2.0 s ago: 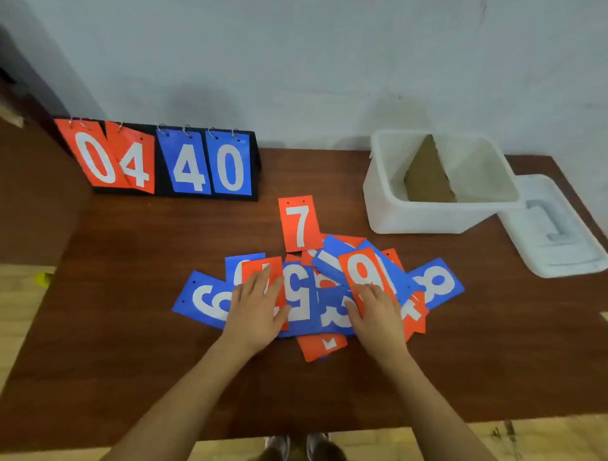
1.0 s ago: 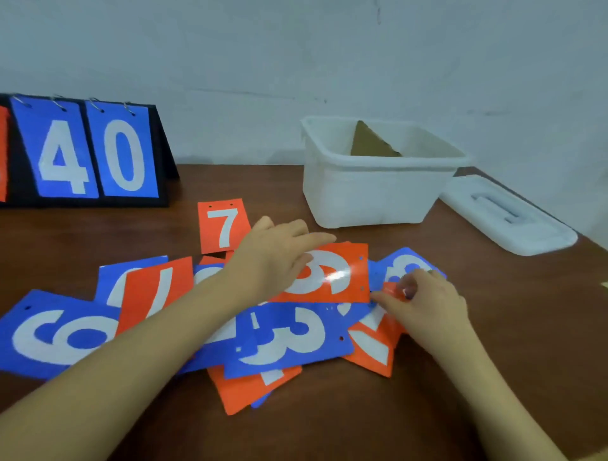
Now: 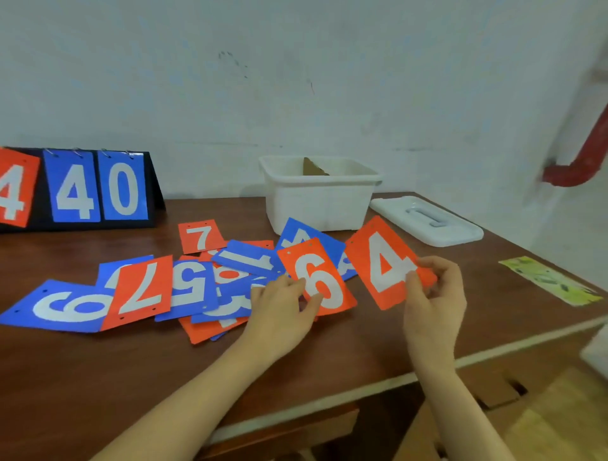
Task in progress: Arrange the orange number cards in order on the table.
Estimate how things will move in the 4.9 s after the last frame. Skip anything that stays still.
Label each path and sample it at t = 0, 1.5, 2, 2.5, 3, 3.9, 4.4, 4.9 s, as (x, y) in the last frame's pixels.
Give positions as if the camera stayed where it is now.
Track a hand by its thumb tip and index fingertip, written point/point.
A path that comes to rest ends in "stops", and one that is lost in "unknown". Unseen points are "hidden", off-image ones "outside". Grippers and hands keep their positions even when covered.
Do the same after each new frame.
orange number 6 card: (317, 278) (454, 290) (467, 292) stops
orange number 4 card: (388, 262) (396, 300) (396, 307) (402, 293) stops
orange number 3 card: (303, 301) (303, 301) (303, 301) (303, 301) (304, 308) (246, 305) (228, 321) (128, 353)
orange number 2 card: hidden hidden hidden hidden hidden (305, 306) (309, 285) (180, 303)
left hand: (317, 286)/(307, 283) (400, 298)/(396, 278) (389, 297)/(378, 275) (266, 291)/(262, 271) (299, 323)/(291, 313) (224, 286)/(211, 248) (184, 285)/(193, 258) (84, 301)/(89, 286)
right hand: (415, 271)/(417, 259) (480, 288)/(471, 273) (425, 279)/(418, 270) (310, 285)/(322, 269) (304, 304)/(329, 286) (285, 308)/(317, 295) (313, 281)/(311, 277) (174, 315)/(179, 309)

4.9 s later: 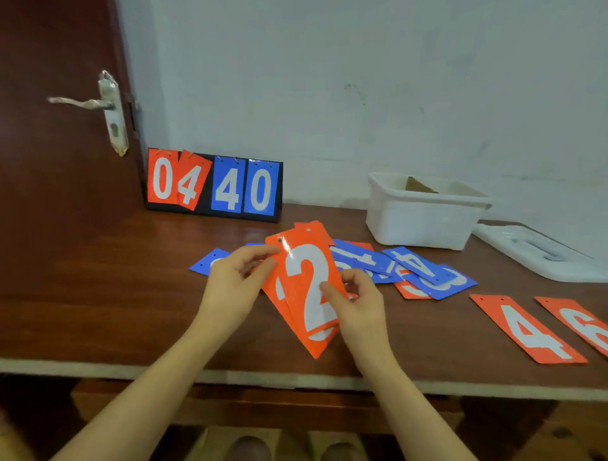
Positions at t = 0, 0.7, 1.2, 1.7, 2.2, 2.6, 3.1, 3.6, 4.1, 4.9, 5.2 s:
orange number 3 card: (293, 302) (211, 315) (272, 298) (260, 316) stops
orange number 2 card: (310, 280) (198, 275) (179, 299) (185, 320) (190, 317) stops
orange number 7 card: (276, 263) (276, 263) (276, 263) (276, 263) (274, 264) (281, 263) (279, 210) (268, 215) (337, 247) (448, 320) (441, 338)
orange number 7 card: (313, 234) (313, 234) (313, 234) (313, 234) (313, 234) (313, 234) (313, 234) (307, 215) (395, 258) (458, 307) (472, 318)
left hand: (272, 258)/(279, 248) (181, 254)/(176, 235) (156, 257)/(168, 240) (180, 288)/(184, 274) (264, 254)/(271, 230) (278, 263)/(283, 238) (266, 202)/(270, 182) (259, 203)/(259, 189) (331, 242)/(328, 215) (457, 317)/(440, 283) (434, 332)/(433, 317)
right hand: (322, 282)/(328, 279) (221, 290)/(234, 261) (293, 283)/(284, 270) (260, 299)/(262, 290) (276, 272)/(295, 268) (282, 269)/(303, 261) (314, 199)/(316, 209) (317, 220)/(321, 211) (412, 271)/(411, 250) (488, 313)/(484, 294) (515, 311)/(494, 295)

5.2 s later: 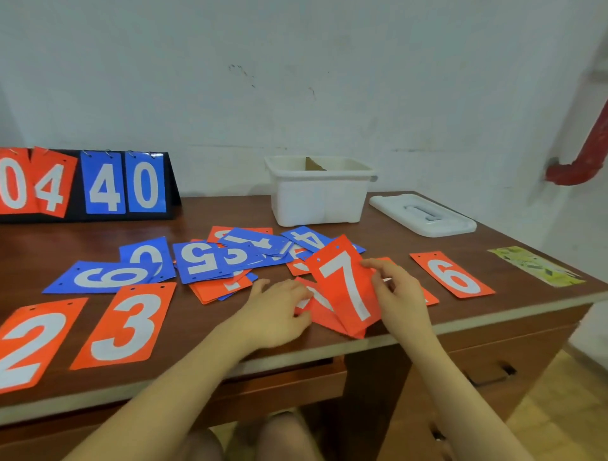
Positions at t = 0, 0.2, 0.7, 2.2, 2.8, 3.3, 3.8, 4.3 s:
orange number 4 card: (418, 289) (418, 289) (418, 289) (391, 288) (389, 284) (268, 286) (221, 319) (216, 323)
orange number 7 card: (325, 307) (322, 316) (301, 314) (332, 308) (331, 306) (354, 301) stops
orange number 7 card: (346, 283) (346, 293) (331, 297) (352, 305) (352, 300) (364, 294) stops
left hand: (311, 304)/(316, 289) (317, 305)/(315, 291) (318, 346)/(306, 299) (359, 344)/(349, 305) (352, 329)/(350, 304) (269, 276)/(256, 252) (194, 313)/(197, 294) (242, 254)/(243, 239)
right hand: (377, 270)/(362, 259) (376, 277)/(361, 266) (360, 284)/(344, 274) (394, 316)/(392, 292) (415, 303)/(406, 298) (273, 314)/(268, 314) (222, 317)/(216, 307) (273, 242)/(284, 233)

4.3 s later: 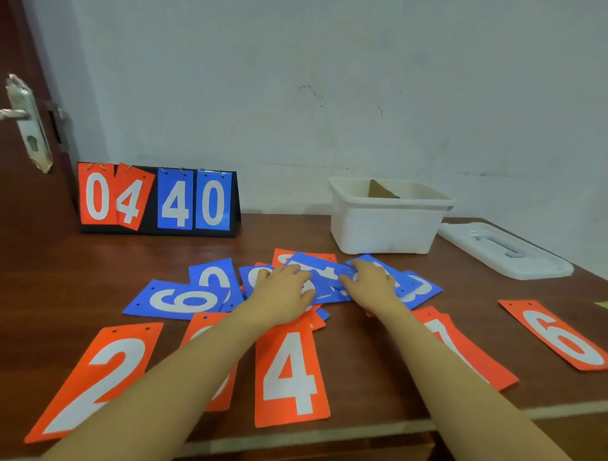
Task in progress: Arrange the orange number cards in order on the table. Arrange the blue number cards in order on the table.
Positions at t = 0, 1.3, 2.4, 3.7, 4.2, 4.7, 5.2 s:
orange number 3 card: (209, 356) (209, 356) (209, 356) (255, 339) (238, 336) stops
blue number 1 card: (318, 269) (250, 255) (141, 270) (95, 282) stops
blue number 3 card: hidden (289, 282) (67, 252) (144, 264) (120, 272) stops
blue number 6 card: (179, 299) (179, 299) (179, 299) (238, 276) (239, 242) (213, 245) (206, 259)
blue number 5 card: (261, 282) (261, 282) (261, 282) (261, 282) (261, 282) (295, 292) (309, 266)
left hand: (314, 287)/(313, 269) (240, 246)/(244, 228) (98, 247)/(89, 222) (182, 268)/(173, 250) (215, 238)/(199, 207) (202, 232)/(204, 220) (210, 259)/(194, 228)
right hand: (343, 274)/(352, 264) (286, 285)/(311, 269) (139, 243)/(162, 225) (233, 270)/(238, 257) (246, 215)/(242, 210) (268, 259)/(264, 250) (247, 290)/(247, 290)

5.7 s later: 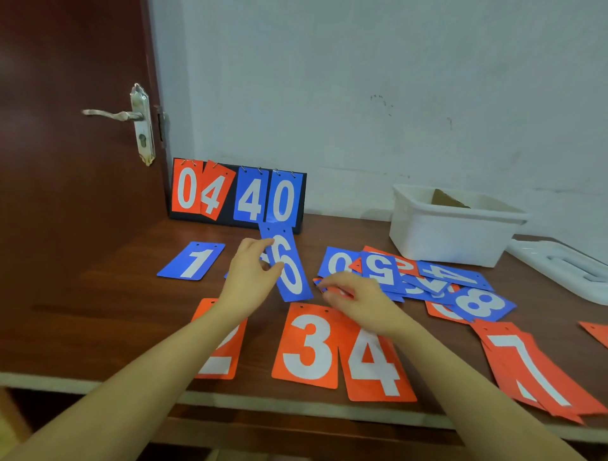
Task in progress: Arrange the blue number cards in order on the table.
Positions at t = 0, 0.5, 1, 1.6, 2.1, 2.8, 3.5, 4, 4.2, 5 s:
blue number 6 card: (285, 263) (304, 248) (302, 227) (316, 251) (306, 260) (319, 258) (351, 263) (339, 275) (335, 280) (332, 277)
blue number 0 card: (340, 263) (341, 254) (317, 248) (314, 234) (297, 237) (269, 243) (311, 243) (300, 247) (301, 254) (291, 245)
blue number 5 card: (381, 272) (381, 272) (381, 272) (381, 272) (381, 272) (381, 272) (409, 265) (398, 262) stops
orange number 1 card: (353, 290) (353, 290) (353, 290) (353, 290) (353, 290) (353, 290) (353, 290) (371, 296) (365, 295) (386, 278)
left hand: (282, 259)/(272, 233) (297, 247)/(290, 225) (305, 223)/(302, 226) (301, 230)/(301, 225) (287, 224)/(268, 194) (248, 228)/(252, 217) (308, 240)/(298, 214) (311, 260)/(297, 228) (310, 285)/(294, 236) (295, 254)/(279, 223)
right hand: (323, 291)/(314, 283) (347, 261)/(348, 270) (342, 239)/(335, 231) (326, 240)/(335, 231) (314, 240)/(320, 242) (331, 244)/(339, 246) (363, 260)/(369, 257) (352, 256)/(352, 262) (353, 266)/(352, 269) (346, 265)/(344, 248)

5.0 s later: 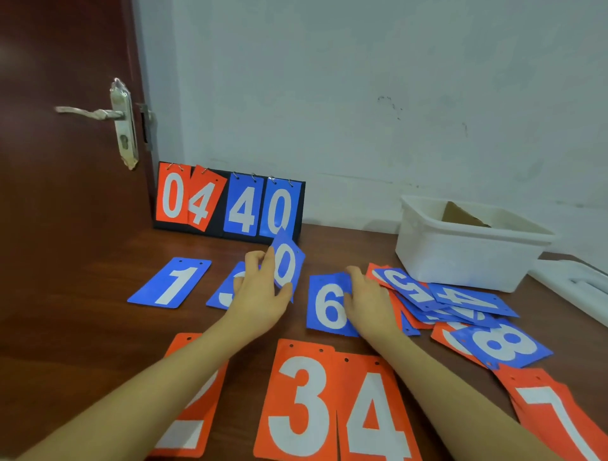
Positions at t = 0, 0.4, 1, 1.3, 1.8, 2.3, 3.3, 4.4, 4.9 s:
blue number 0 card: (286, 263) (260, 244) (144, 272) (127, 263) stops
blue number 5 card: (409, 287) (409, 287) (409, 287) (409, 287) (409, 287) (399, 307) (393, 285) (385, 308) (377, 283)
blue number 4 card: (471, 299) (471, 299) (471, 299) (471, 299) (471, 299) (471, 299) (469, 298) (443, 323) (436, 285)
orange number 1 card: (394, 309) (379, 311) stops
left hand: (289, 280)/(271, 242) (231, 259)/(223, 229) (104, 274)/(94, 274) (134, 249)/(139, 240) (339, 285)/(341, 274) (396, 301)/(395, 278) (396, 272)/(403, 259) (389, 302)/(385, 282) (392, 273)/(385, 256)
right hand: (348, 290)/(346, 269) (255, 252)/(275, 235) (130, 268)/(135, 260) (162, 240)/(165, 238) (378, 300)/(382, 290) (412, 315)/(434, 306) (452, 303)/(458, 293) (436, 314)/(484, 314) (456, 282)/(456, 278)

